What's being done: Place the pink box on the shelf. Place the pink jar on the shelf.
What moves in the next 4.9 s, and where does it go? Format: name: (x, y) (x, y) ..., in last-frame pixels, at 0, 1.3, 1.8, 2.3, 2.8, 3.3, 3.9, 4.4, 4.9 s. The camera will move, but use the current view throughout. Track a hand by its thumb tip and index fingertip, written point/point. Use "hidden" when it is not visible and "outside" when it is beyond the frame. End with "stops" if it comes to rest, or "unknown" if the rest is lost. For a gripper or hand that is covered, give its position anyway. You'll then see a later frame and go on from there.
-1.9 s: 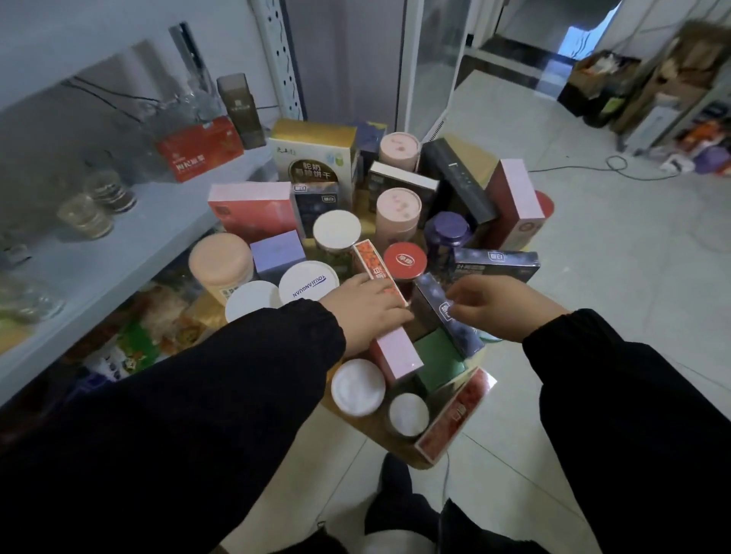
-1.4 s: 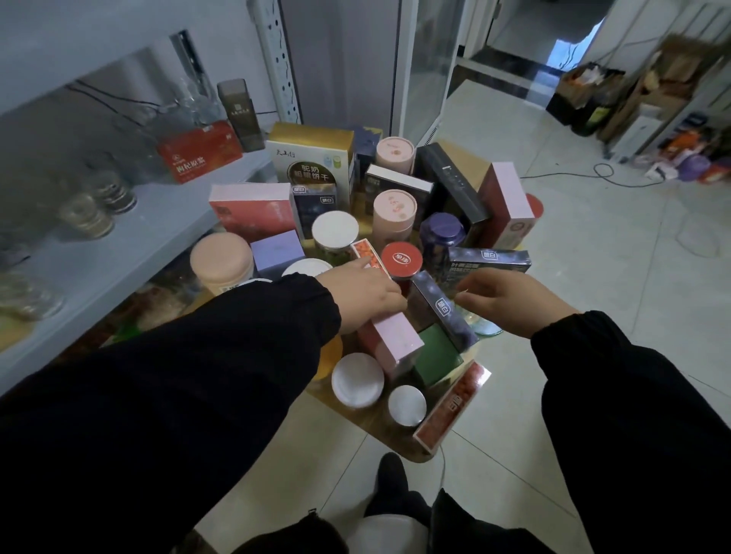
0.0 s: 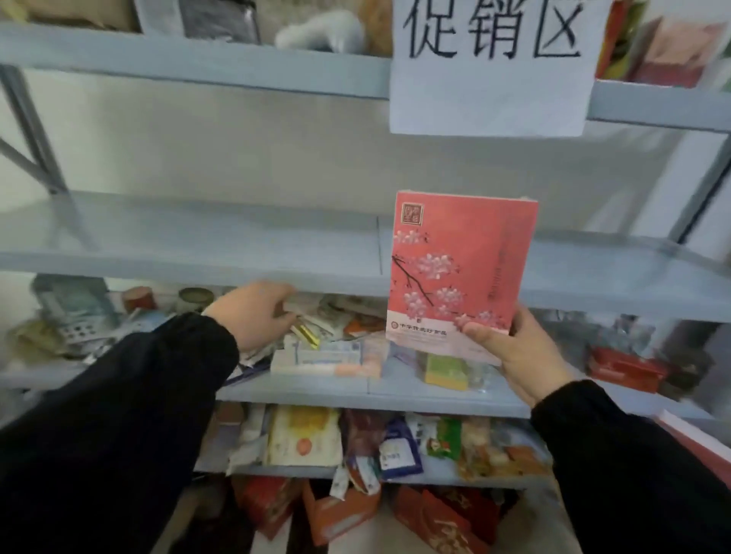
pink box with blossom print: (459, 274) (121, 172) (93, 165) stops
peach-pink jar with white label: (624, 467) (624, 467) (624, 467) (624, 467) (624, 467) (624, 467) (624, 467) (624, 467) (638, 479)
left hand: (298, 314)/(296, 288) (86, 234)/(95, 226) (82, 230)/(99, 223) (83, 238)/(92, 224) (113, 240)/(110, 232) (360, 379)/(366, 372) outside (634, 472)/(645, 457) (635, 491)/(662, 458)
right hand: (459, 325)/(474, 299) (134, 207)/(157, 206) (110, 200)/(134, 203) (114, 210)/(151, 204) (184, 235)/(214, 229) (384, 426)/(410, 421) outside outside (686, 537)/(690, 540)

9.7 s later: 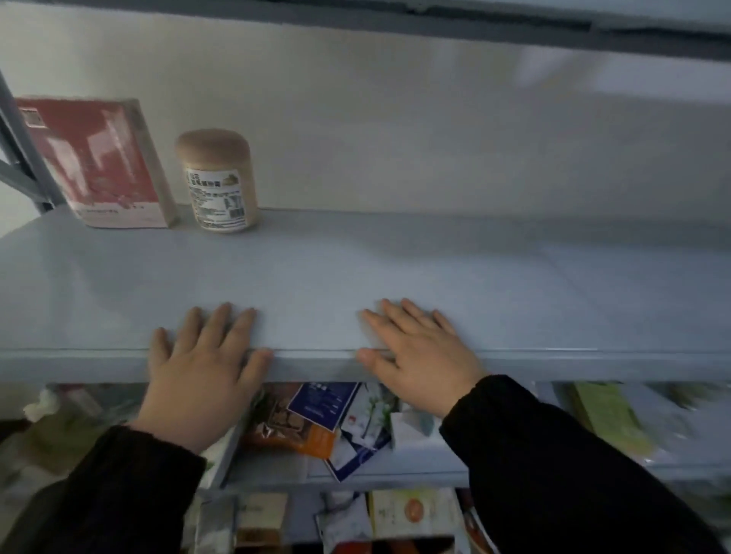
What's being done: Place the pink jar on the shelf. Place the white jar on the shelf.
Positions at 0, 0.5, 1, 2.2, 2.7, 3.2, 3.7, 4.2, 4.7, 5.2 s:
white-lidded jar with lavender and green label: outside outside outside outside outside outside (548, 395) (396, 257) (322, 214) (303, 199)
left hand: (261, 364)/(249, 337) outside/(657, 553) outside outside outside outside outside (322, 416)/(315, 387) (248, 302)/(238, 277) (242, 304)/(237, 275)
right hand: (359, 350)/(362, 302) outside outside outside outside outside (544, 475)/(546, 335) (374, 281)/(413, 220) (301, 245)/(336, 206) (280, 231)/(327, 227)

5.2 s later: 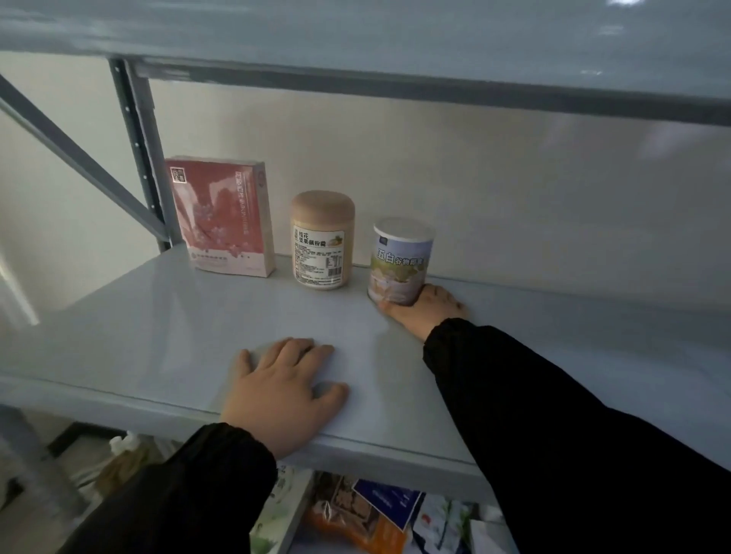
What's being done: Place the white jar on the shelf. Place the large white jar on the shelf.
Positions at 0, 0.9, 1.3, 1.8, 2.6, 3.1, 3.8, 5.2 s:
left hand: (341, 379)/(332, 339) (345, 379)/(331, 342) (343, 381)/(330, 346) outside unknown
right hand: (377, 295)/(418, 291) (402, 307)/(424, 294) (410, 392)/(419, 353) outside unknown

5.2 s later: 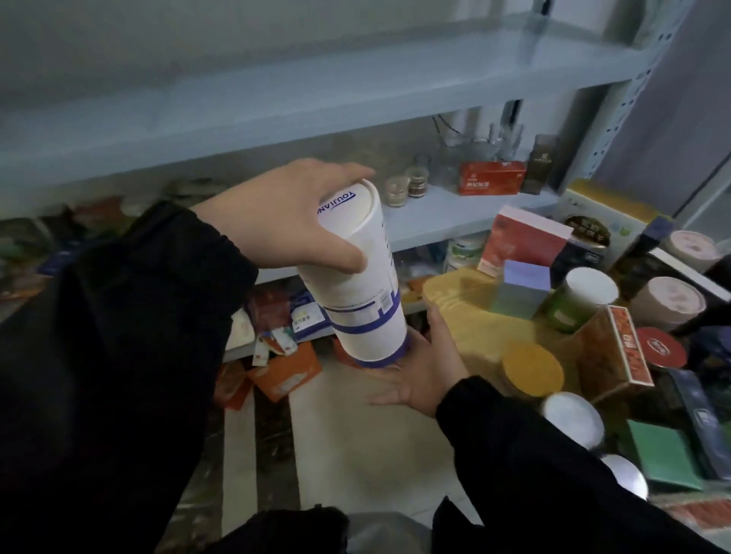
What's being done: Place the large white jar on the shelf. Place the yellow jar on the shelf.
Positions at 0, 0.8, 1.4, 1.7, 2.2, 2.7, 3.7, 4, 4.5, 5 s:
large white jar with blue base: (354, 274) outside outside outside outside outside outside stops
left hand: (365, 257)/(378, 169) outside outside outside outside outside outside outside (162, 227)/(181, 222) (390, 367)/(411, 348)
right hand: (427, 301)/(383, 321) (32, 243)/(10, 265) outside outside outside/(3, 79) outside/(32, 99) outside/(24, 106) outside/(18, 123) (221, 280)/(252, 275) (424, 400)/(449, 393)

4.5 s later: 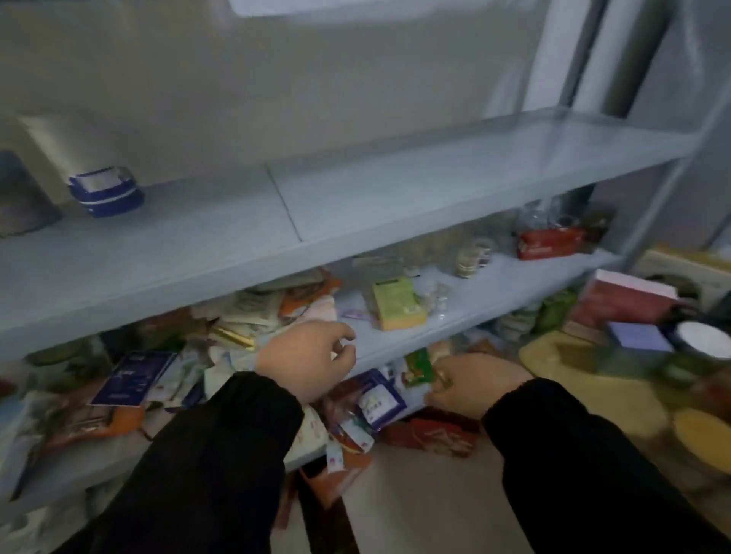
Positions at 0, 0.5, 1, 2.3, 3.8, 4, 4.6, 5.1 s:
yellow-lidded jar: (699, 448) (699, 448) (709, 451) (567, 354) outside outside outside outside
left hand: (353, 344)/(356, 333) (672, 483)/(655, 450) (727, 460)/(713, 441) (682, 320)/(586, 280) outside outside unknown
right hand: (422, 397)/(434, 383) outside/(728, 501) outside (604, 403)/(600, 332) outside outside unknown

